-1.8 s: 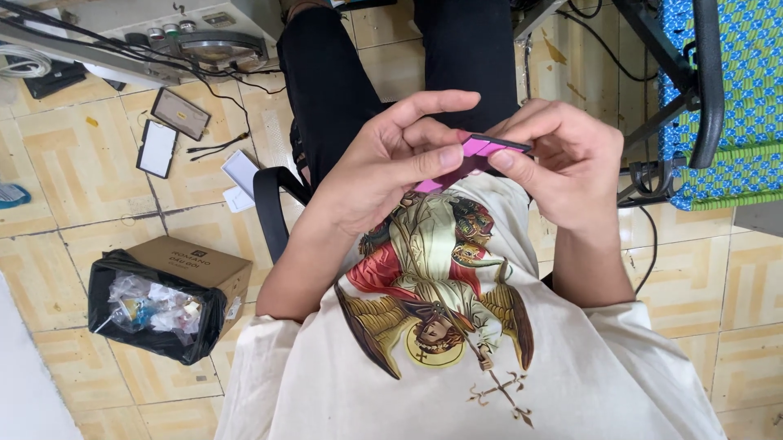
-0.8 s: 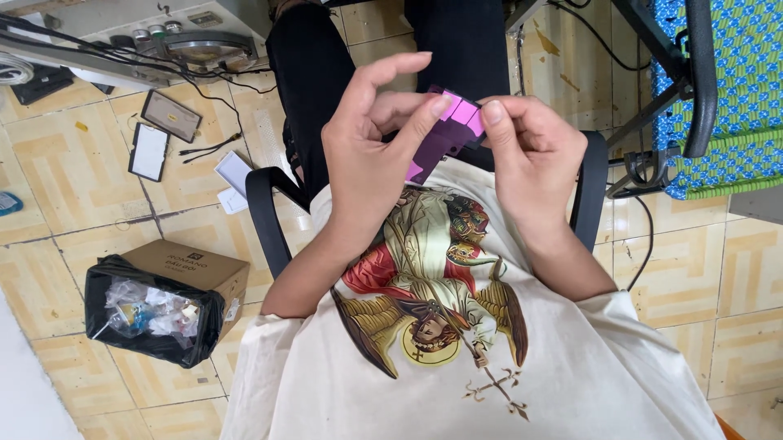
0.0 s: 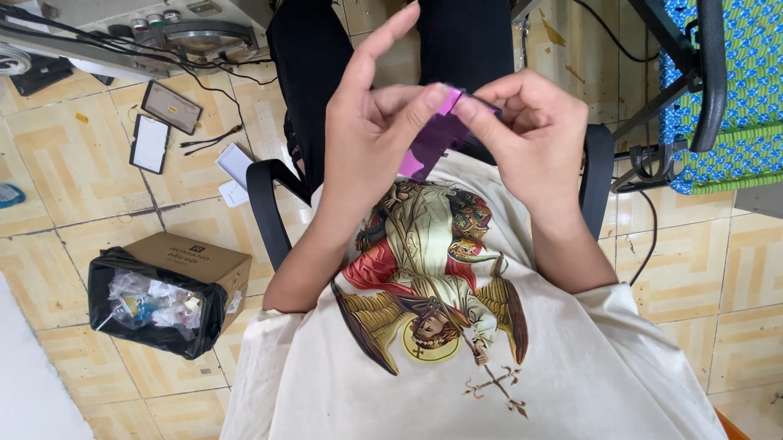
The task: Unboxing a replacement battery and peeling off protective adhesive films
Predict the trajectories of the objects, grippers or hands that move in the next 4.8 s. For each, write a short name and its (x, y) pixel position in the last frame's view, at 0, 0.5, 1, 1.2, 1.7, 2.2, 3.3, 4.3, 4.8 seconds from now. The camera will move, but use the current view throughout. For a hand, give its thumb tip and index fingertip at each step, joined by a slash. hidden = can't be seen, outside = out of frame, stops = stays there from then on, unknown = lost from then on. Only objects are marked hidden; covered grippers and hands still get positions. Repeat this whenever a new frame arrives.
black L-shaped phone battery: (440, 130) (471, 89) (457, 118) (460, 128) (463, 145) (459, 143) (469, 149) (465, 134) (453, 141)
pink translucent protective film: (440, 131) (471, 88) (457, 118) (460, 128) (463, 145) (459, 143) (469, 149) (465, 134) (453, 141)
left hand: (451, 103)/(412, 17) (469, 117)/outside (454, 111)/(415, 28) (462, 123)/(421, 37) (442, 101)/(390, 40) (416, 77)/(415, 7) (452, 131)/(447, 120) (452, 89)/(441, 82) (464, 99)/(441, 85)
right hand: (459, 101)/(476, 103) (503, 83)/(511, 83) (452, 127)/(464, 120) (457, 137)/(470, 138) (459, 152)/(472, 151) (455, 153)/(465, 153) (456, 159)/(465, 134) (456, 143)/(458, 121) (447, 138)/(450, 125)

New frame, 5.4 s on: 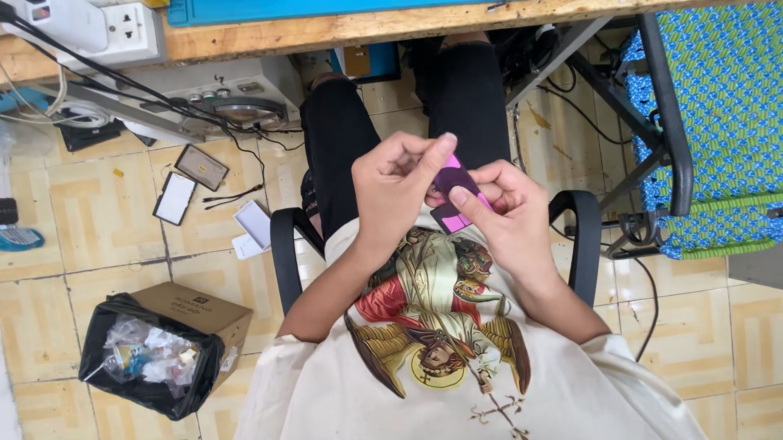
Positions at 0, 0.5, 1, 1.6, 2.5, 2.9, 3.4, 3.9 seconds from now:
black L-shaped phone battery: (456, 192) (444, 180) (455, 189) (461, 188) (463, 192) (459, 182) (456, 177) (456, 186)
pink translucent protective film: (456, 192) (444, 180) (455, 189) (461, 188) (463, 192) (459, 182) (456, 177) (456, 187)
left hand: (449, 141)/(445, 147) (443, 147)/(440, 89) (457, 146)/(471, 137) (460, 154)/(471, 157) (473, 164)/(472, 147) (475, 160)/(465, 139) (456, 135)/(464, 122) (457, 150)/(458, 148)
right hand: (458, 191)/(462, 179) (495, 171)/(454, 161) (478, 190)/(465, 160) (485, 192)/(457, 162) (486, 186)/(456, 173) (481, 175)/(458, 171) (475, 172)/(446, 155) (471, 181)/(448, 164)

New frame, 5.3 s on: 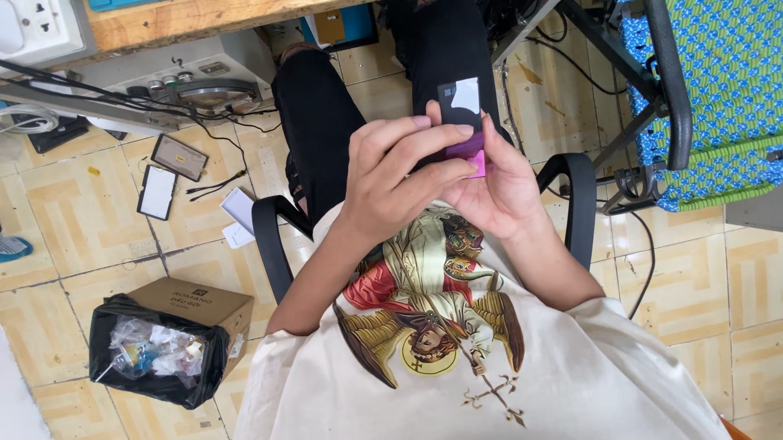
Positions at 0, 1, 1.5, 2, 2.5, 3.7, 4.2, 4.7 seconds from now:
black L-shaped phone battery: (461, 127) (485, 114) (486, 111) (497, 116) (506, 136) (420, 153) (413, 175) (451, 109)
pink translucent protective film: (466, 152) (481, 158) (478, 168) (497, 118) (505, 141) (420, 155) (413, 178) (451, 110)
left hand: (463, 173)/(470, 165) (470, 195)/(482, 197) (484, 206)/(496, 209) (457, 177)/(419, 145) (474, 182)/(436, 112) (412, 142)/(407, 139) (406, 174)/(414, 121) (400, 110)/(395, 102)
right hand: (487, 130)/(453, 110) (516, 106)/(457, 87) (519, 105)/(464, 79) (523, 124)/(516, 55) (525, 162)/(572, 77) (474, 132)/(437, 115) (439, 188)/(422, 150) (460, 126)/(475, 77)

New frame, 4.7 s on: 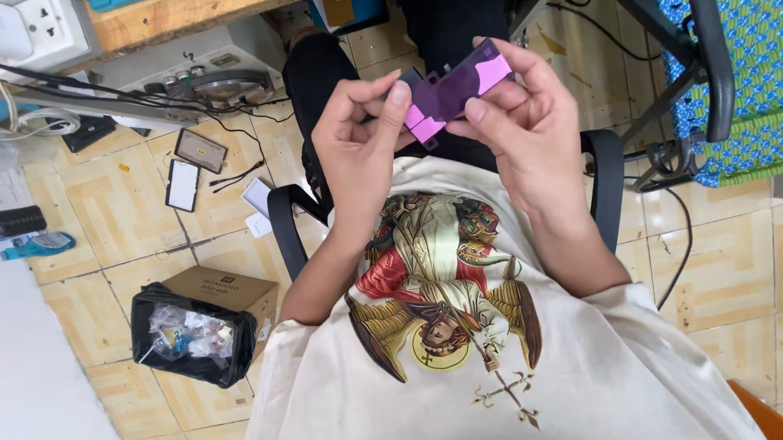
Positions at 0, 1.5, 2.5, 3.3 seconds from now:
black L-shaped phone battery: (455, 93) (450, 123) (468, 93) (485, 90)
pink translucent protective film: (455, 94) (450, 120) (484, 146) (491, 162)
left hand: (401, 97)/(396, 89) (439, 118)/(419, 77) (466, 165)/(460, 167) (493, 161)/(506, 152)
right hand: (466, 111)/(481, 57) (475, 122)/(438, 108) (496, 106)/(461, 91) (513, 118)/(470, 83)

